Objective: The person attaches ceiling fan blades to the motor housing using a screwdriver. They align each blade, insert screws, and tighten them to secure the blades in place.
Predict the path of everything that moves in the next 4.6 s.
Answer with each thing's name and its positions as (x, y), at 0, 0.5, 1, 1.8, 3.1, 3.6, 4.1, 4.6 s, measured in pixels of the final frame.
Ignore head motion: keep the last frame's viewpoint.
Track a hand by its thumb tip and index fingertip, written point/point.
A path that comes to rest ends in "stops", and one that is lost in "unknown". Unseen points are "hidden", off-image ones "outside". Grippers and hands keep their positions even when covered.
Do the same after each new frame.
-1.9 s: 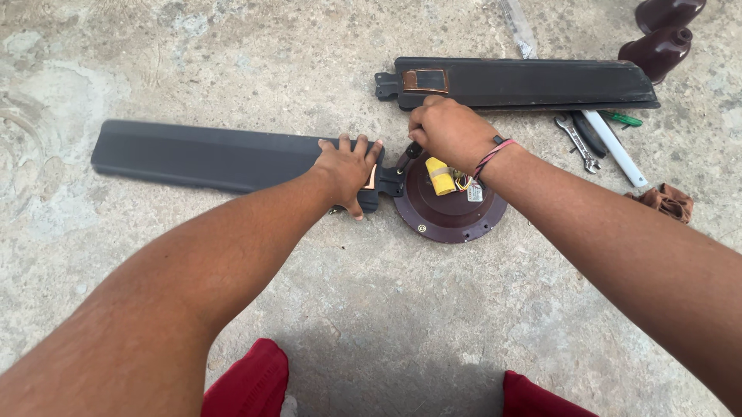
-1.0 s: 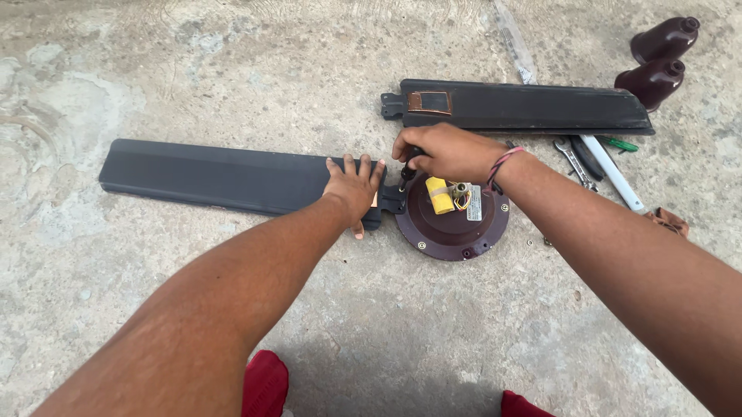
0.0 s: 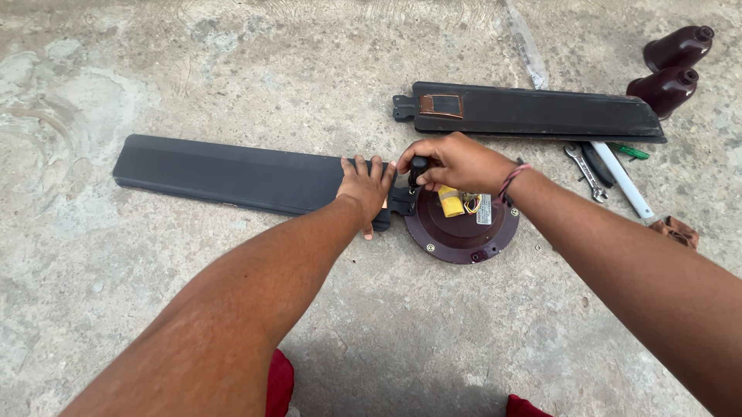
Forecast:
black-handled screwdriver: (416, 171) (414, 162) (420, 167) (417, 178) (415, 174) (438, 169) (421, 165) (423, 168)
right hand: (417, 182)/(399, 169) (400, 173)/(406, 153) (422, 181)/(409, 167) (416, 194)/(395, 179) (412, 191)/(402, 174) (410, 170)/(438, 146) (421, 171)/(401, 148) (420, 179)/(413, 156)

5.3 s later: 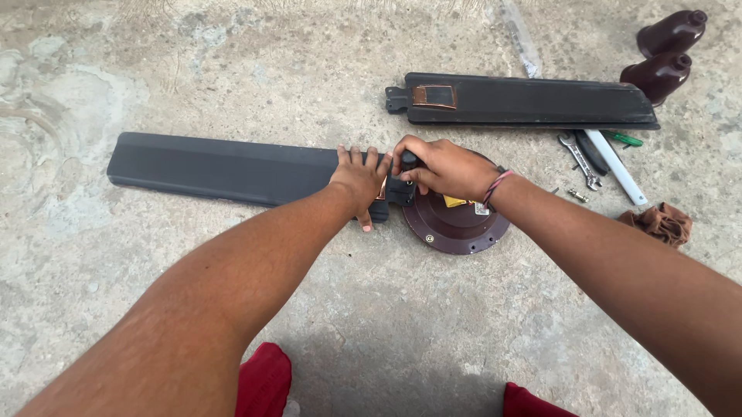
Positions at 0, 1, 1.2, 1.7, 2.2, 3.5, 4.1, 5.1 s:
black-handled screwdriver: (408, 163) (483, 126) (467, 168) (457, 161) (432, 135) (459, 132) (470, 107) (475, 100)
dark fan blade with copper trim: (252, 173) (259, 178) (254, 178) (275, 138) (267, 140) stops
small metal screw: hidden hidden hidden (344, 215) (345, 216) (416, 116) (431, 105) (439, 96)
left hand: (365, 235)/(388, 155) (344, 237)/(380, 168) (344, 223)/(380, 171) (338, 191)/(373, 157) (340, 222)/(341, 209) (403, 115)/(413, 110) (421, 106)/(428, 104) (428, 94)/(432, 92)
right hand: (402, 178)/(397, 165) (470, 141)/(471, 124) (454, 192)/(454, 168) (446, 186)/(451, 161) (423, 149)/(420, 133) (428, 112)/(424, 111) (436, 108)/(435, 107) (440, 105)/(445, 98)

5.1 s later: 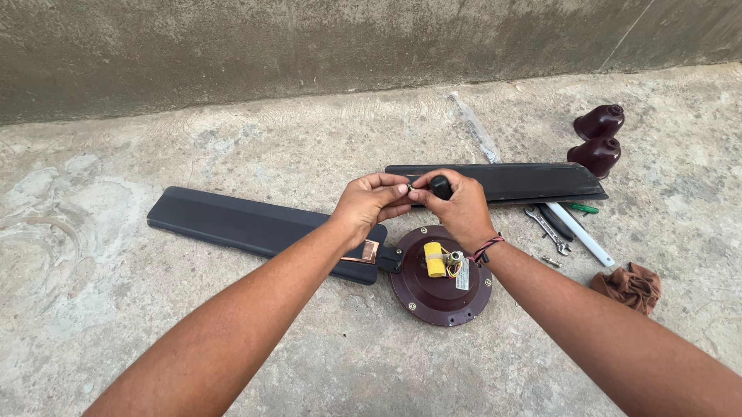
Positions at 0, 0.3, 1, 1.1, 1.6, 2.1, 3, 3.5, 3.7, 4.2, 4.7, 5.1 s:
black-handled screwdriver: (441, 189) (440, 190) (437, 191) (435, 193) (453, 210) (417, 229) (399, 244) (395, 247) (397, 247) (452, 209) (420, 223) (411, 231)
small metal screw: (410, 188) (411, 190) (406, 192) (405, 193) (417, 187) (403, 248) hidden hidden hidden (396, 266) stops
left hand: (402, 186)/(406, 184) (403, 187)/(406, 186) (400, 190)/(404, 190) (399, 192)/(403, 192) (332, 226)/(321, 209) (334, 291)/(379, 228) (339, 287)/(380, 225) (340, 286)/(380, 226) (338, 286)/(379, 225) stops
right hand: (412, 195)/(416, 189) (410, 196)/(413, 188) (408, 197)/(411, 192) (407, 199)/(410, 193) (424, 187)/(424, 191) (413, 250)/(410, 245) (407, 265)/(402, 262) (402, 263)/(401, 250) (406, 267)/(400, 247) (426, 189)/(425, 187) (418, 216)/(417, 207) (409, 227)/(407, 220)

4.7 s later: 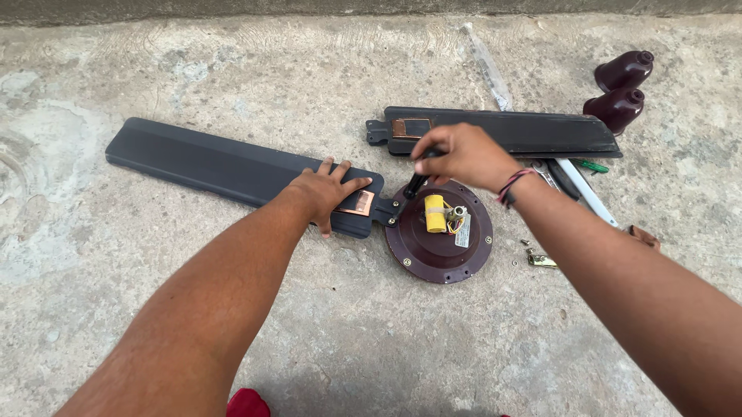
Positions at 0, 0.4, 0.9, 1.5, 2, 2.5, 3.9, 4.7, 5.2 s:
black-handled screwdriver: (419, 177) (409, 185) (409, 184) (401, 186) (398, 195) (395, 190) (403, 186) stops
right hand: (418, 170)/(417, 159) (407, 180)/(405, 172) (405, 183)/(402, 172) (388, 187)/(387, 167) (385, 192)/(386, 181) (391, 191)/(399, 172) (396, 195)/(388, 176) (404, 191)/(377, 168) (383, 195)/(386, 176)

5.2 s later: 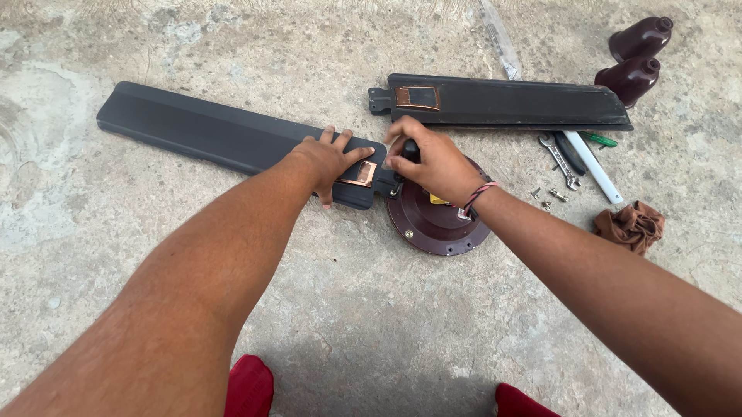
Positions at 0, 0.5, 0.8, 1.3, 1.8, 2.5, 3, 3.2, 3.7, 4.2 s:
black-handled screwdriver: (407, 158) (400, 166) (396, 168) (410, 162) (405, 163) (410, 167) (406, 165) (402, 163) (408, 164) (409, 151)
left hand: (325, 214)/(373, 151) (324, 213)/(373, 152) (325, 214)/(373, 152) (324, 213)/(373, 151) (322, 212)/(372, 151) (393, 182)/(399, 158) (393, 168)/(409, 153) (381, 157)/(404, 142) (354, 181)/(358, 151) (306, 170)/(296, 172)
right hand: (385, 167)/(388, 147) (400, 175)/(389, 157) (393, 182)/(394, 156) (389, 176)/(399, 146) (401, 178)/(387, 159) (419, 167)/(392, 143) (402, 176)/(396, 146) (399, 173)/(399, 147) (412, 159)/(399, 138) (399, 158)/(392, 133)

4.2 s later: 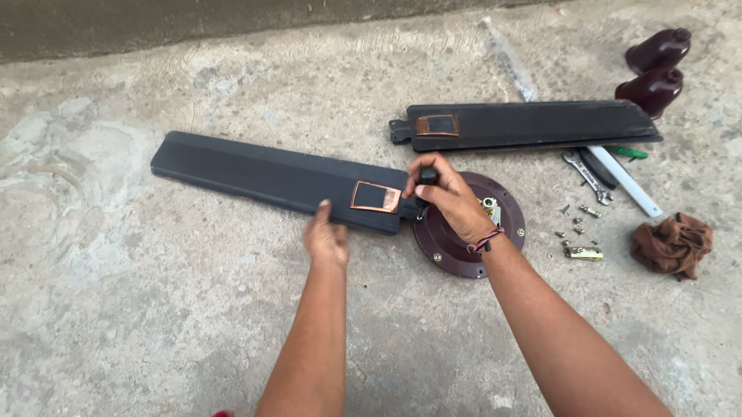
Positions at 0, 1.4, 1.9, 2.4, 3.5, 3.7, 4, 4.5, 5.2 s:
black-handled screwdriver: (425, 185) (421, 222) (368, 276) (380, 246) (413, 193) (408, 193) (415, 175) (415, 177) (414, 181)
dark fan blade with copper trim: (281, 180) (279, 170) (279, 171) (272, 171) (273, 168) (274, 168) (278, 163) (273, 160) (282, 163)
left hand: (329, 206)/(319, 209) (387, 187)/(376, 162) (383, 188)/(375, 162) (385, 190)/(376, 159) (385, 183)/(373, 160) (383, 182)/(373, 159) (384, 186)/(373, 161) (383, 184)/(373, 160) (387, 191)/(377, 165)
right hand: (417, 192)/(408, 169) (393, 190)/(401, 205) (383, 240)/(382, 240) (386, 257)/(373, 241) (406, 170)/(406, 178) (398, 160)/(399, 179) (424, 137)/(406, 149) (380, 155)/(373, 156) (410, 187)/(396, 181)

